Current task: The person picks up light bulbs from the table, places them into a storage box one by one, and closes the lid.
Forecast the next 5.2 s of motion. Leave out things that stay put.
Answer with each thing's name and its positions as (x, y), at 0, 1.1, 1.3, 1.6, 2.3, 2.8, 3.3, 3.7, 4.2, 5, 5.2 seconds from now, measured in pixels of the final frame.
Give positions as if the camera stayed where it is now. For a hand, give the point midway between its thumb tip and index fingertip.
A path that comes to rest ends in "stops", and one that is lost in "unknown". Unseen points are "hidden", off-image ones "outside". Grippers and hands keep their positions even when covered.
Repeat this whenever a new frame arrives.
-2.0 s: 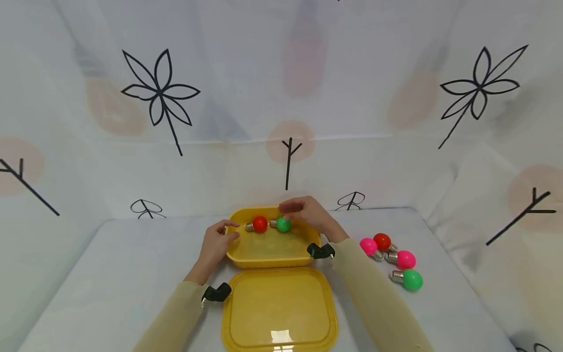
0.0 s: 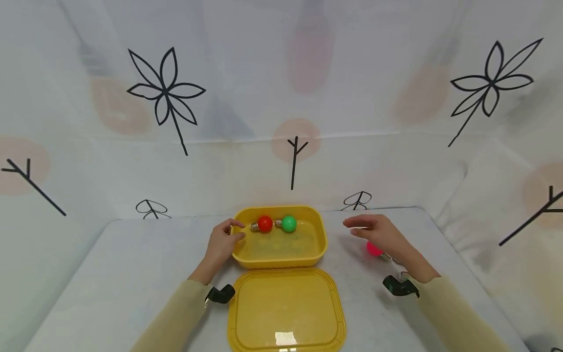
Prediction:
green light bulb: (419, 281) (419, 281) (419, 281) (419, 281) (419, 281) (418, 281) (416, 283) (416, 283) (413, 283) (402, 271) (400, 270)
right hand: (356, 228) (430, 261) (439, 267) (441, 272) (436, 279) (431, 280) (429, 282) (429, 283) (426, 283) (414, 272) (410, 271)

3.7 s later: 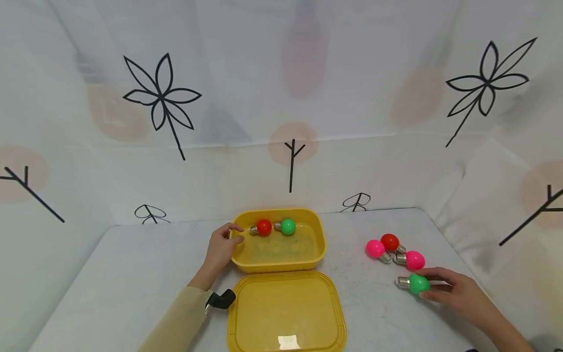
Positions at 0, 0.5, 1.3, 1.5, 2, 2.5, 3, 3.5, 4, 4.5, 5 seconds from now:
green light bulb: (416, 285) (413, 284) (402, 272) (399, 272) (392, 267) (377, 257) (354, 242) (331, 231) (307, 222) (288, 220) (281, 227)
right hand: (429, 284) (426, 284) (414, 273) (410, 272) (403, 267) (389, 258) (365, 241) (341, 230) (318, 221) (298, 218) (290, 224)

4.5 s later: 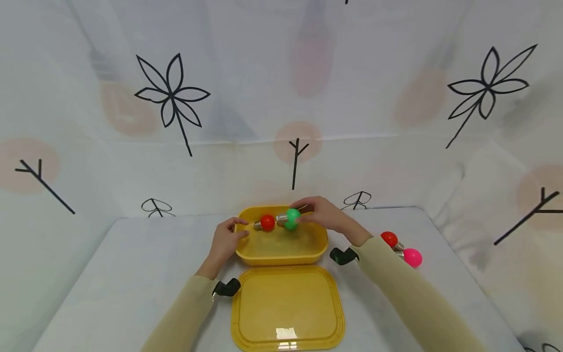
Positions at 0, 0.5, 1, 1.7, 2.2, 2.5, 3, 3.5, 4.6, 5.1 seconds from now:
green light bulb: (291, 216) (284, 223) (275, 226) (271, 230) (271, 234) (271, 237) (272, 240) (273, 252) stops
right hand: (301, 215) (293, 220) (286, 223) (280, 228) (281, 232) (280, 234) (281, 233) (289, 227) (323, 217) (348, 221)

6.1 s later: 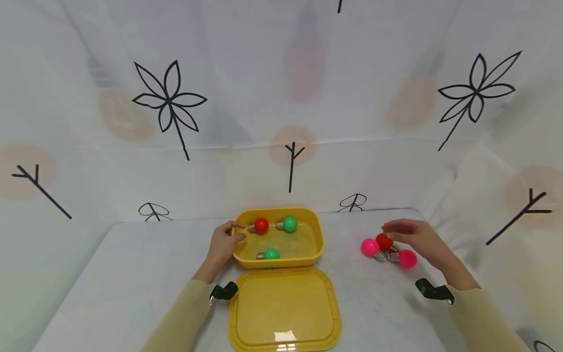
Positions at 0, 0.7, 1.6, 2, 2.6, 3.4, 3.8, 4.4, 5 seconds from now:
pink light bulb: (405, 258) (405, 258) (404, 258) (404, 259) (405, 259) (402, 254) (406, 254) (403, 253) (398, 248)
right hand: (396, 231) (415, 247) (415, 256) (415, 257) (417, 257) (414, 251) (417, 251) (412, 252) (409, 246)

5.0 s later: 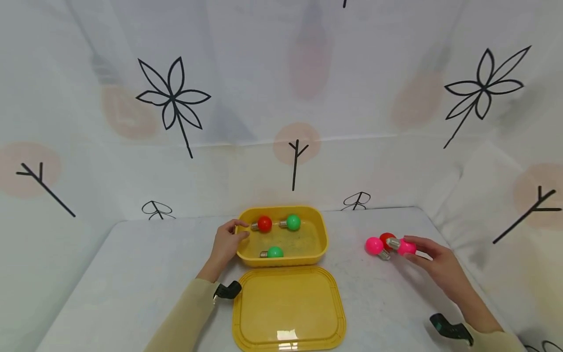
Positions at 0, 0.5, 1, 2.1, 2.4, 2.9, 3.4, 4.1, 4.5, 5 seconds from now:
pink light bulb: (404, 246) (398, 247) (386, 244) (362, 239) (357, 237) (345, 232) (332, 230) (313, 223) (303, 222) (294, 223)
right hand: (414, 245) (408, 245) (396, 243) (372, 238) (367, 236) (354, 231) (340, 229) (320, 222) (310, 221) (301, 222)

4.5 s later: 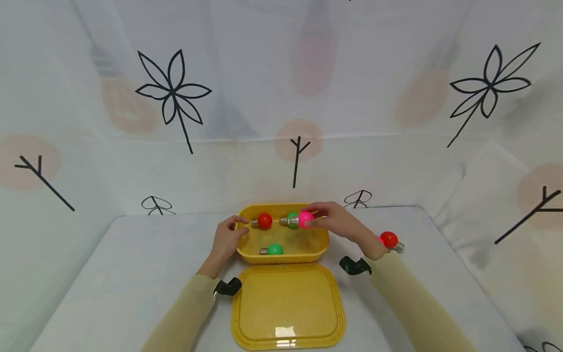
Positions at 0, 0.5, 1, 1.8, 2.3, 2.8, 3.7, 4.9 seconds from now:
pink light bulb: (304, 220) (295, 221) (291, 222) (291, 227) (293, 230) (294, 237) (296, 241) (304, 249)
right hand: (311, 219) (302, 219) (297, 220) (300, 225) (300, 229) (301, 235) (301, 235) (301, 227)

